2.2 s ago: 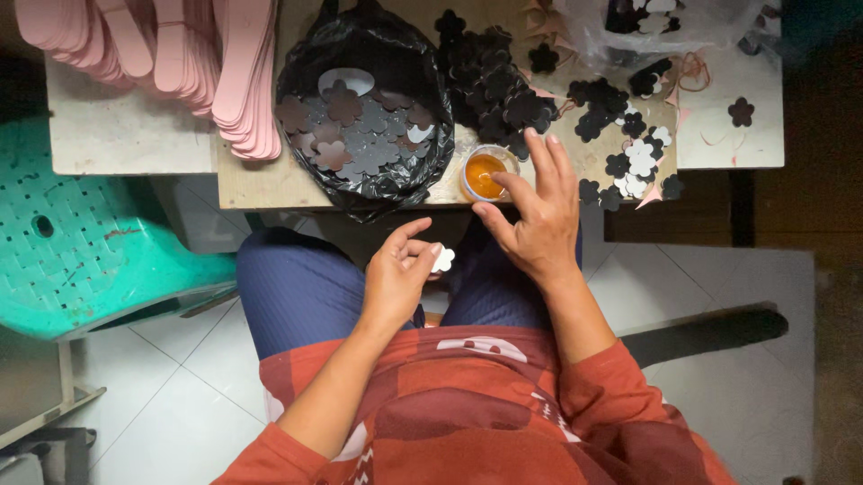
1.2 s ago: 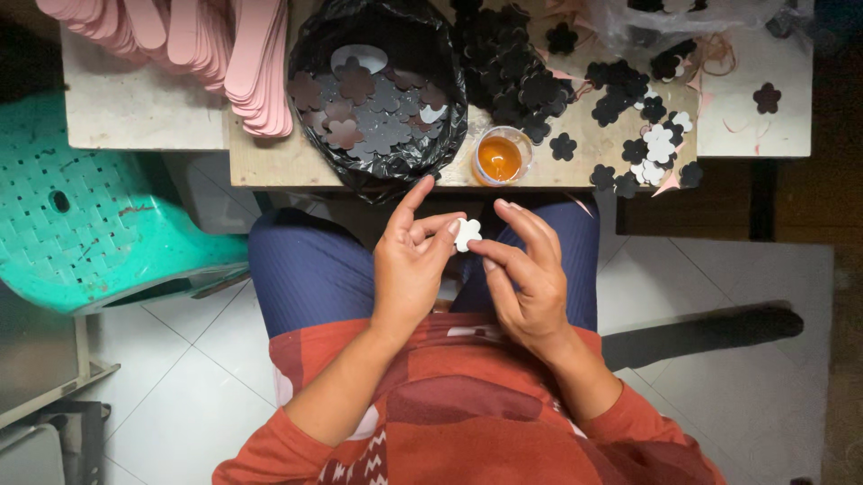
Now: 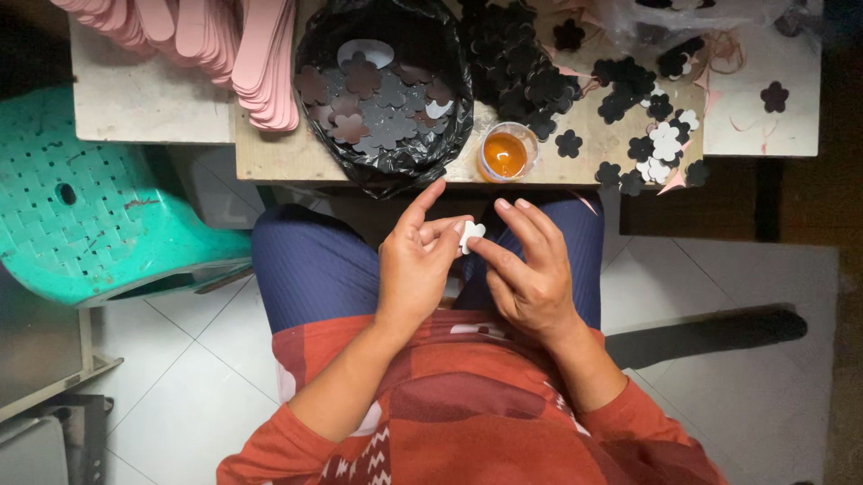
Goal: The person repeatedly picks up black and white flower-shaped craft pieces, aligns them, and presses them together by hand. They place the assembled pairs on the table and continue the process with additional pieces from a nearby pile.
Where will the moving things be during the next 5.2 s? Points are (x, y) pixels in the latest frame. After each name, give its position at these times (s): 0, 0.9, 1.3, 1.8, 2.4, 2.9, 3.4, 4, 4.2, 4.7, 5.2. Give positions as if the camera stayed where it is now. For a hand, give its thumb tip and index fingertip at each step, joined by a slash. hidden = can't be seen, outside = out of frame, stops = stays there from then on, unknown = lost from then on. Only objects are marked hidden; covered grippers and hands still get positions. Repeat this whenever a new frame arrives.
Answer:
black-and-white flower cutout: (469, 236) (483, 243) (494, 226) (485, 229) (480, 230) (478, 229) (481, 226) (476, 250) (474, 259) (466, 270) (464, 269)
brown flower cutout: (360, 74) (360, 74) (360, 74) (362, 71) (355, 68) (358, 75) (417, 219) (449, 253) (453, 263) (458, 271) (460, 272)
left hand: (461, 224)/(442, 181) (471, 233)/(465, 198) (464, 217)/(456, 224) (372, 81)/(345, 55) (347, 73)/(329, 47) (366, 88)/(356, 85) (414, 212)/(419, 209) (439, 246)/(453, 235) (429, 237)/(459, 242) (431, 239)/(462, 247) (434, 240)/(463, 248)
right hand: (495, 262)/(476, 239) (497, 244)/(530, 197) (509, 237)/(551, 185) (502, 236)/(532, 190) (496, 237)/(523, 190) (495, 236)/(520, 190) (498, 235)/(522, 189) (495, 253)/(507, 204) (494, 257)/(503, 209) (487, 266)/(493, 217) (481, 266)/(493, 214)

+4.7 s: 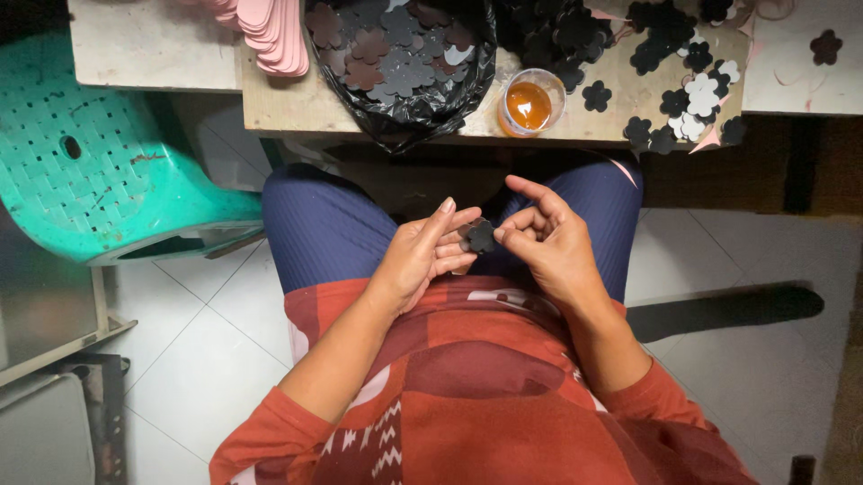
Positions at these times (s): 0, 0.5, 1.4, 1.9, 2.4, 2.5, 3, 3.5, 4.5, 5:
left hand: (445, 204)/(476, 214) (448, 205)/(477, 215) (473, 239)/(452, 184) (469, 231)/(432, 174) (471, 228)/(435, 173) (470, 229)/(435, 174) (428, 199)/(426, 195) (477, 234)/(463, 199) (467, 226)/(457, 195) (468, 227)/(460, 195)

